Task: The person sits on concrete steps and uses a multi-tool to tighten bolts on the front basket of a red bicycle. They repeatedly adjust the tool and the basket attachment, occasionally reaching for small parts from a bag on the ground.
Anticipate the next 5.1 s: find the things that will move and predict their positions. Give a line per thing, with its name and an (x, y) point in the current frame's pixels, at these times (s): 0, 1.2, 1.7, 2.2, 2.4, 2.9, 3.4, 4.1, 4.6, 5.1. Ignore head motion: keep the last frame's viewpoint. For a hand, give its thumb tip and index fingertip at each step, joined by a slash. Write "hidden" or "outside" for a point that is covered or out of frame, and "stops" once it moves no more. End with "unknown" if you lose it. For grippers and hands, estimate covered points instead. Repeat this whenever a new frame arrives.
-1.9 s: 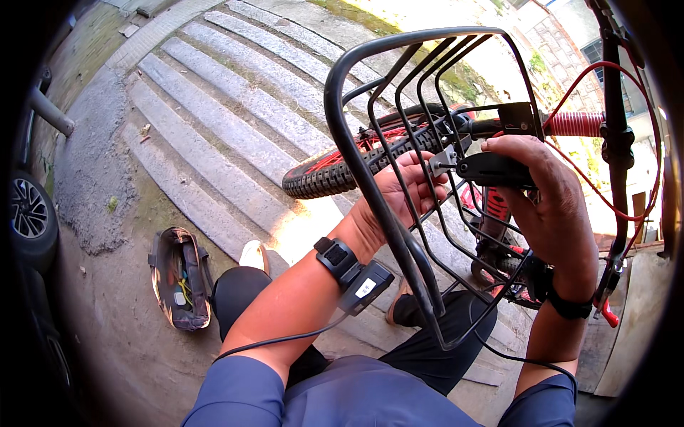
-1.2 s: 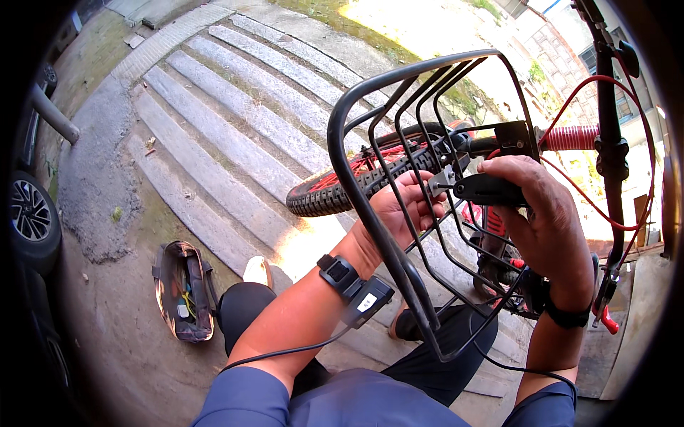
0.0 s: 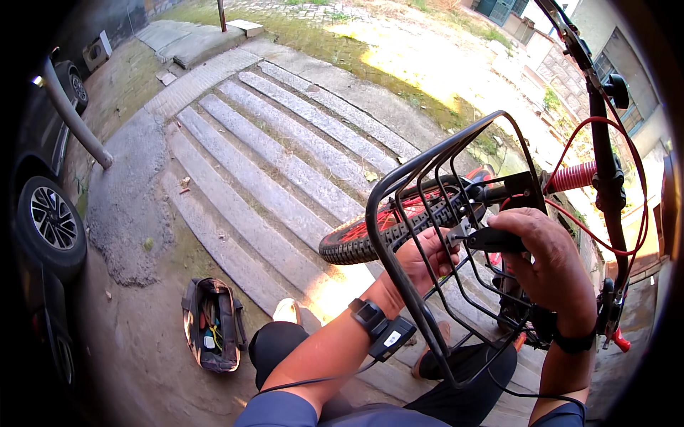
black folding multi-tool: (498, 240) (496, 240) (498, 239) (510, 234) (531, 234) (550, 239) (541, 234) (561, 228) (579, 273) (583, 292)
black wire bicycle basket: (457, 242) (449, 240) (445, 241) (460, 250) (460, 252) (435, 244) (445, 254) (470, 250) (439, 248) (439, 248)
left hand: (442, 228)/(452, 232) (441, 225)/(446, 237) (408, 208)/(414, 215) (276, 165)/(276, 168) (264, 232)/(263, 232) (266, 294)/(262, 294) (245, 294)/(242, 291) (208, 272)/(208, 269) (242, 305)/(242, 302) (242, 294)/(242, 293)
right hand: (513, 250)/(501, 222) (511, 251)/(499, 227) (511, 252)/(499, 225) (521, 246)/(511, 216) (527, 250)/(521, 220) (549, 256)/(555, 224) (542, 246)/(542, 213) (565, 242)/(571, 207) (582, 287)/(593, 249) (583, 306)/(598, 261)

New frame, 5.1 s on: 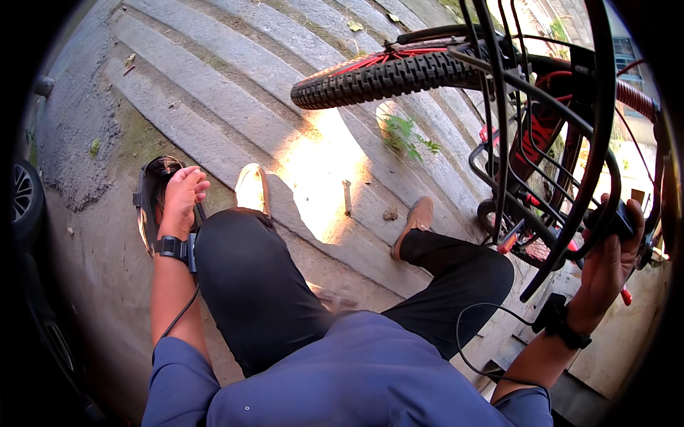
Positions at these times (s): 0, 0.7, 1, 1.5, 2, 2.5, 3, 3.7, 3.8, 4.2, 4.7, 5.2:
black folding multi-tool: (612, 222) (541, 302) (531, 282) (529, 299) (525, 301) (522, 299) (521, 300) (527, 288) (528, 285) (528, 275) (520, 277) (585, 318)
black wire bicycle basket: (550, 133) (550, 133) (550, 133) (550, 133) (550, 133) (550, 133) (550, 133) (550, 133) (550, 133) (550, 133) (550, 133) (485, 64)
left hand: (197, 169)/(197, 168) (249, 162)/(229, 173) (357, 216)/(340, 205) (373, 204)/(367, 200) (360, 184)/(354, 179) (356, 177)/(357, 176) (354, 175)/(351, 173) (269, 140)/(267, 138) (243, 142)/(243, 139) (225, 141)/(221, 131) (367, 145)/(361, 146) (447, 159)/(448, 159)
right hand: (614, 238)/(629, 198) (545, 313)/(560, 287) (533, 293)/(541, 277) (535, 304)/(537, 288) (531, 305)/(530, 292) (536, 301)/(530, 286) (534, 300)/(531, 287) (531, 297)/(533, 282) (532, 293)/(535, 278) (531, 284)/(537, 266) (540, 285)/(533, 269) (603, 327)/(604, 299)

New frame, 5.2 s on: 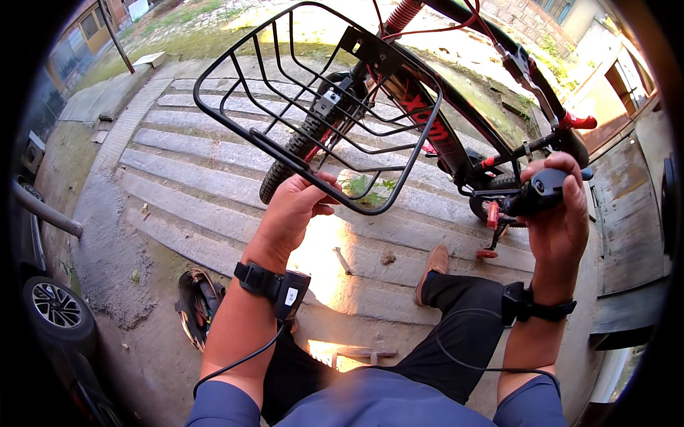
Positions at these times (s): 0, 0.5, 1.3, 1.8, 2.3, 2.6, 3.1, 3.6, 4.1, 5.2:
black folding multi-tool: (542, 192) (393, 70) (366, 62) (356, 63) (355, 64) (356, 69) (356, 71) (352, 70) (356, 74) (358, 68)
black wire bicycle basket: (318, 107) (321, 122) (319, 126) (312, 127) stops
left hand: (325, 178)/(331, 178) (307, 126)/(312, 120) (326, 114)/(332, 105) (332, 111)/(338, 105) stops
right hand: (572, 176)/(547, 156) (388, 58)/(393, 59) (350, 57)/(365, 56) (344, 58)/(359, 55) (341, 56)/(360, 54) (338, 56)/(361, 64) (342, 72)/(357, 67) (345, 80)/(347, 66) (353, 77)/(357, 68) (374, 78)/(350, 50)

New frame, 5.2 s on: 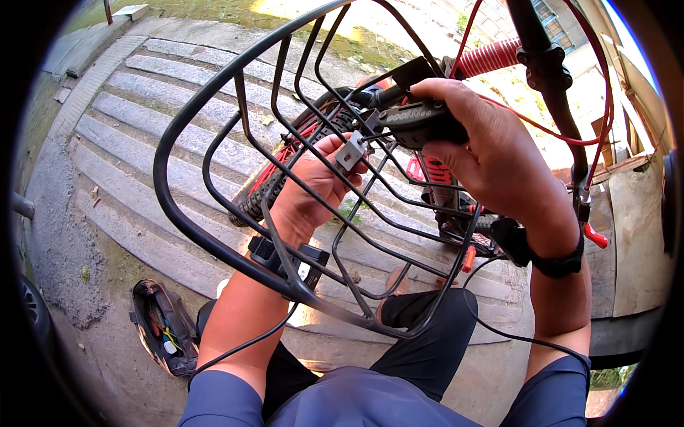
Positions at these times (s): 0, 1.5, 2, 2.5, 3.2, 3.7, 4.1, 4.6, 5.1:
right hand: (437, 142)/(423, 95) (434, 139)/(437, 83) (429, 146)/(424, 99) (422, 139)/(432, 109) (444, 145)/(430, 85) (436, 143)/(435, 89) (440, 144)/(418, 112) (424, 132)/(428, 108) (456, 133)/(426, 86)

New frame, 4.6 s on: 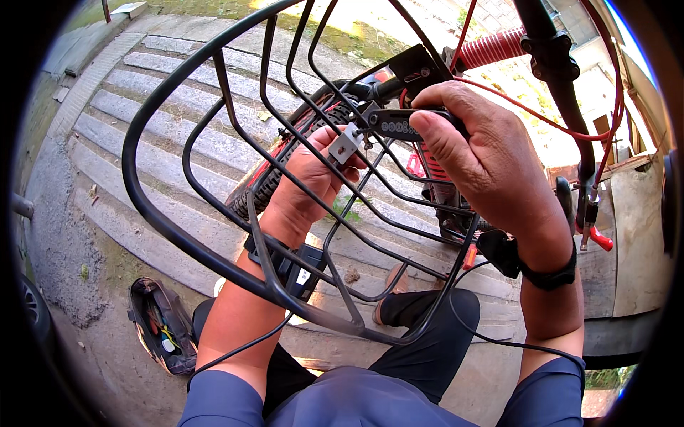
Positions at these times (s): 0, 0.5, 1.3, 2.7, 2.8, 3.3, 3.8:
black folding multi-tool: (413, 125) (420, 113) (415, 120) (412, 107) (413, 108) (414, 108) (414, 122)
right hand: (420, 126)/(425, 101) (455, 128)/(421, 76) (463, 126)/(416, 100) (454, 126)/(412, 73) (454, 126)/(413, 73) (451, 128)/(429, 73) (429, 126)/(424, 93)

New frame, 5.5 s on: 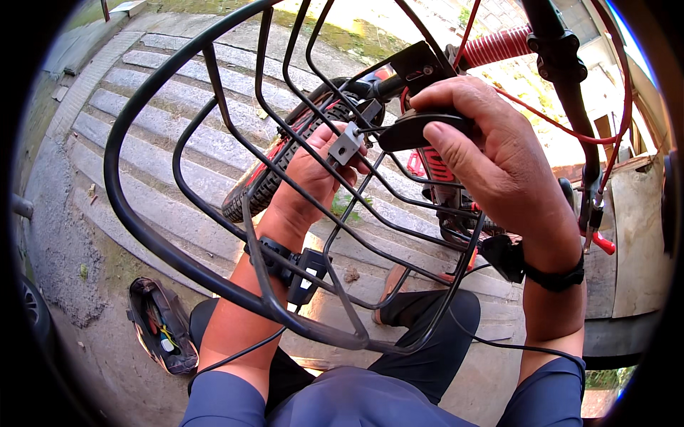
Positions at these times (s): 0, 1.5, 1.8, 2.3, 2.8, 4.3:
black folding multi-tool: (423, 130) (409, 117) (412, 119) (420, 119) (423, 114) (421, 111)
right hand: (442, 140)/(425, 114) (429, 134)/(423, 88) (426, 130)/(422, 87) (467, 130)/(414, 100) (446, 124)/(423, 92) (447, 126)/(430, 85)

